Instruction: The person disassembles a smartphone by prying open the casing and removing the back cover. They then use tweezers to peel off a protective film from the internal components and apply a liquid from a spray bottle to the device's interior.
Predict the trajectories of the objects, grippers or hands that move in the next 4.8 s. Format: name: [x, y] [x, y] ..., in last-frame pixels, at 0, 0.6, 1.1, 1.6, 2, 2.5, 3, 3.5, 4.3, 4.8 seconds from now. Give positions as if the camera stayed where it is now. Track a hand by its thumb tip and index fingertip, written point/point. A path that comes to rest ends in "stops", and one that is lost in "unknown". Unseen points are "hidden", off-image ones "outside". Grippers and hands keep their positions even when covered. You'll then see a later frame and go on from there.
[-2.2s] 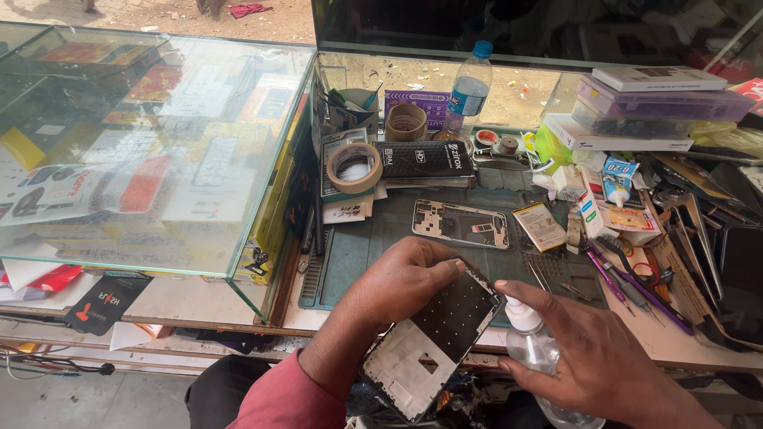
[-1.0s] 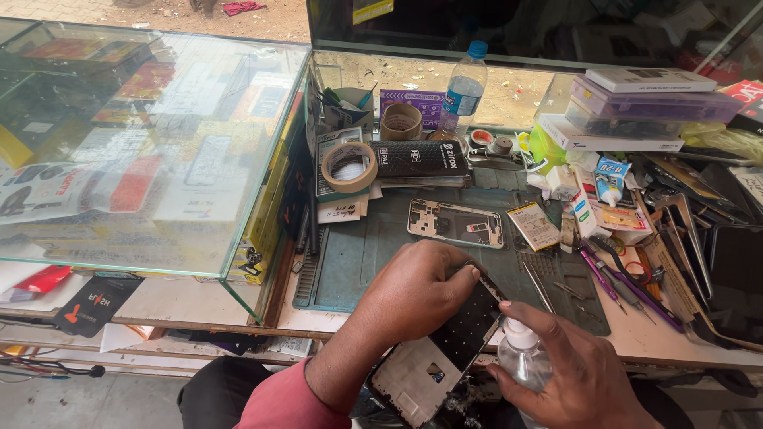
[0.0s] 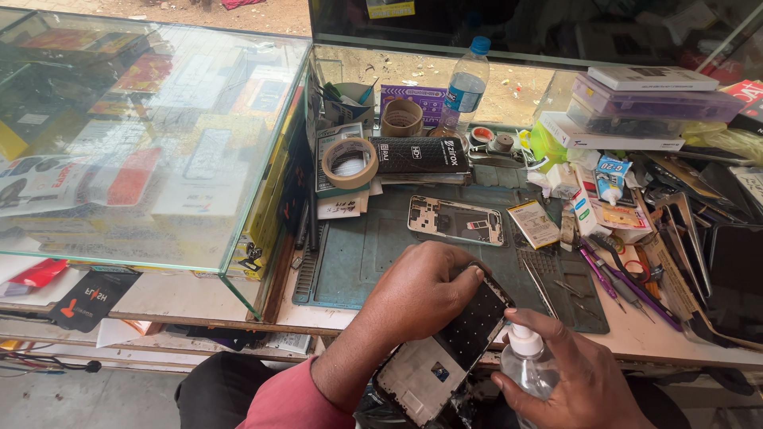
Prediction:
black and silver phone frame: [445, 347] [447, 344] [448, 340] [448, 323] [448, 305] [450, 285] [450, 268] [452, 265] [469, 281] [464, 283]
clear spray bottle: [531, 378] [524, 386] [511, 392] [494, 406] [495, 407] [508, 398] [501, 391] [480, 395] [528, 381] [549, 372]
left hand: [480, 272]/[480, 276] [482, 270]/[476, 274] [475, 265]/[471, 270] [464, 253]/[465, 252] [447, 233]/[453, 232] [426, 218]/[438, 213] [411, 220]/[420, 204] [408, 221]/[414, 205] [398, 260]/[412, 244] [406, 298]/[416, 286]
right hand: [504, 384]/[518, 315] [496, 397]/[513, 326] [479, 406]/[497, 325] [467, 417]/[474, 349] [463, 420]/[469, 344] [480, 410]/[498, 330] [467, 400]/[489, 313] [452, 406]/[465, 326] [496, 377]/[547, 313] [514, 363]/[562, 300]

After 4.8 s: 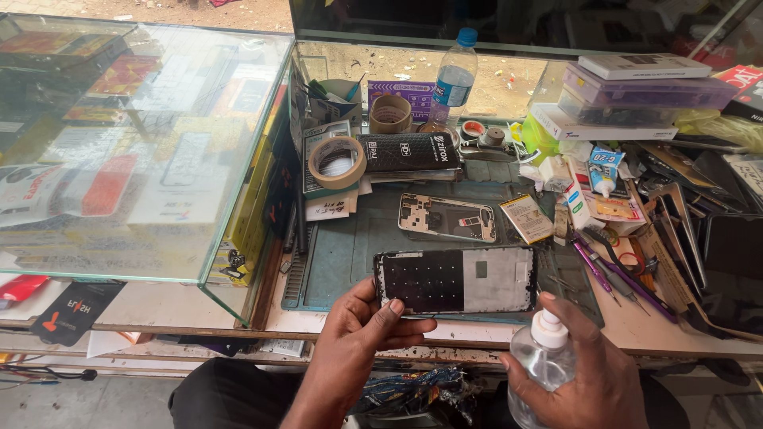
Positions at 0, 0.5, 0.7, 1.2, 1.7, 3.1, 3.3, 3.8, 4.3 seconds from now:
black and silver phone frame: [454, 281] [469, 285] [479, 283] [490, 283] [495, 283] [477, 264] [476, 265] [491, 278] [488, 283]
clear spray bottle: [541, 368] [532, 368] [522, 368] [499, 373] [483, 375] [475, 371] [481, 370] [493, 364] [496, 370]
left hand: [396, 300]/[406, 286] [417, 308]/[428, 301] [427, 312]/[438, 300] [440, 315]/[450, 299] [449, 314]/[459, 302] [451, 314]/[451, 282] [448, 313]/[445, 283] [447, 315]/[458, 300] [439, 328]/[456, 302]
right hand: [507, 361]/[553, 295] [499, 357]/[534, 297] [491, 362]/[526, 296] [469, 372]/[498, 300] [449, 377]/[476, 313] [448, 382]/[465, 305] [452, 380]/[475, 296] [461, 369]/[488, 286] [461, 378]/[482, 291]

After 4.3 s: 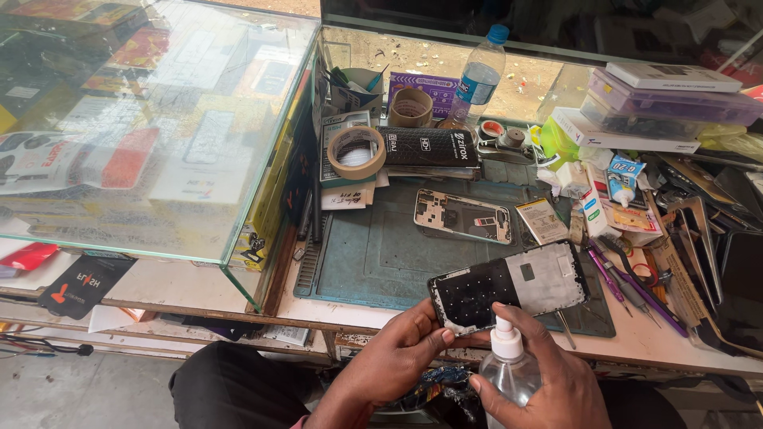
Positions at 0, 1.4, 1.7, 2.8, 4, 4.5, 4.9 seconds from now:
black and silver phone frame: [508, 287] [496, 285] [489, 291] [449, 306] [445, 311] [433, 363] [445, 389]
clear spray bottle: [509, 375] [483, 376] [504, 372] [553, 371] [527, 391] [512, 399] [510, 385]
left hand: [455, 330]/[473, 304] [456, 327]/[445, 317] [449, 322]/[457, 312] [398, 306]/[402, 267] [403, 255]/[429, 241] [405, 291]/[434, 287] [424, 314]/[451, 308]
right hand: [473, 381]/[499, 295] [453, 385]/[475, 309] [470, 371]/[500, 299] [521, 383]/[529, 299] [499, 410]/[500, 322] outside/[469, 352] [490, 409]/[469, 327]

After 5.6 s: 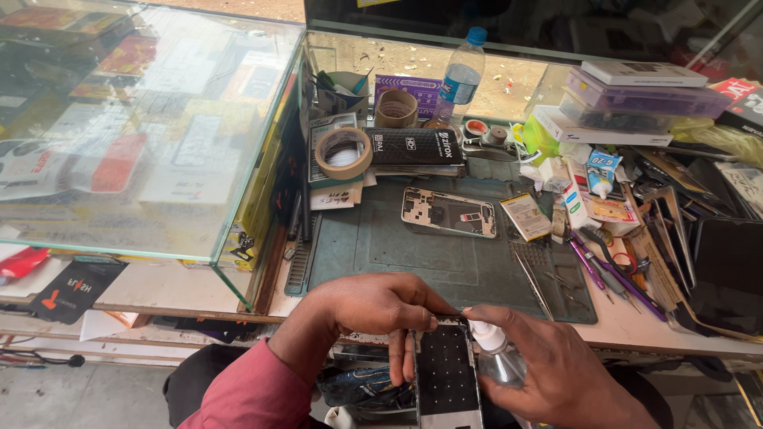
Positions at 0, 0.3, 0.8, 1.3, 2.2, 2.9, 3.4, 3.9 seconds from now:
black and silver phone frame: [448, 387] [439, 359] [432, 280] [432, 266] [431, 271] [439, 272] [445, 273] [445, 273]
clear spray bottle: [503, 363] [564, 333] [563, 129] [531, 132] stops
metal tweezers: [535, 287] [535, 287] [535, 287] [535, 287] [594, 292] [542, 295] [529, 298] [521, 279]
left hand: [432, 324]/[462, 324] [410, 296]/[439, 288] [389, 246]/[410, 231] [391, 240]/[402, 220] [387, 253]/[387, 235] [376, 252]/[396, 234] [378, 254]/[390, 235] [369, 264]/[375, 242]
right hand: [482, 381]/[469, 305] [540, 321]/[578, 243] [539, 123]/[616, 60] [547, 182]/[559, 152] [589, 288]/[569, 272] [523, 295]/[518, 276] [514, 301]/[509, 282] [506, 281]/[502, 265]

